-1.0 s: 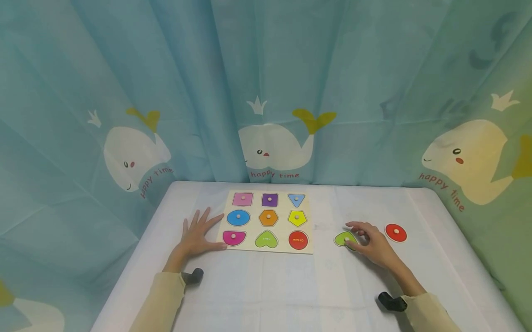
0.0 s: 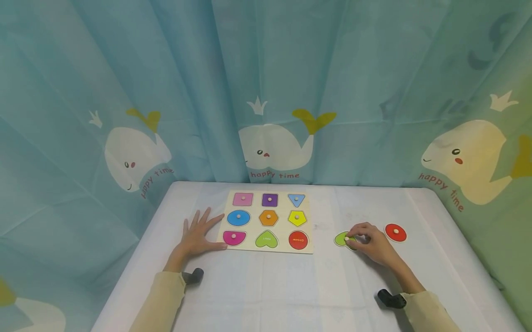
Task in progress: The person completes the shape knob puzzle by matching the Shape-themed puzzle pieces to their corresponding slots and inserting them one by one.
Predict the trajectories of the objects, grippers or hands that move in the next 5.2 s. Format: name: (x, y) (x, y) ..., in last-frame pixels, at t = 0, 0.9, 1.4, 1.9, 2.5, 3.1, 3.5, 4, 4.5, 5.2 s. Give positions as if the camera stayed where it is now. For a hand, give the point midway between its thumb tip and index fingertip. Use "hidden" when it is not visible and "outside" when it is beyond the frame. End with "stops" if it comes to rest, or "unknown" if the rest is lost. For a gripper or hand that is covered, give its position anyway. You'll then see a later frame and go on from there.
green heart puzzle piece: (346, 239) (344, 235) (335, 223) (317, 217) (293, 217) (272, 233) (267, 238) stops
right hand: (348, 242) (346, 237) (336, 226) (317, 218) (293, 218) (272, 235) (267, 239) stops

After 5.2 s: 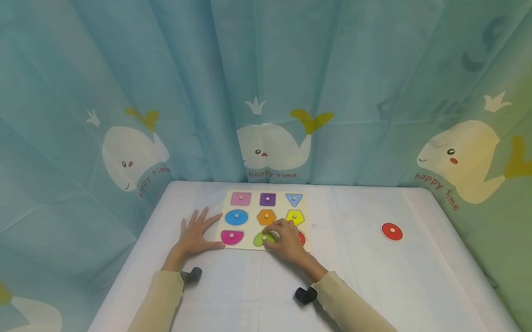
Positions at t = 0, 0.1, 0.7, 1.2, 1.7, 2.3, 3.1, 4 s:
right hand: (263, 238) (262, 235) (273, 230) (300, 223) (336, 219) (373, 216) (388, 230) (393, 232)

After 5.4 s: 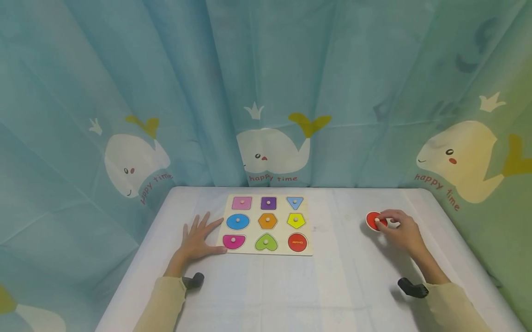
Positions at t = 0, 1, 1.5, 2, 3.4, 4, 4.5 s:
red circle puzzle piece: (377, 221) (342, 214) (322, 221) (309, 230) (298, 241) stops
right hand: (379, 222) (344, 214) (323, 222) (309, 232) (297, 243) stops

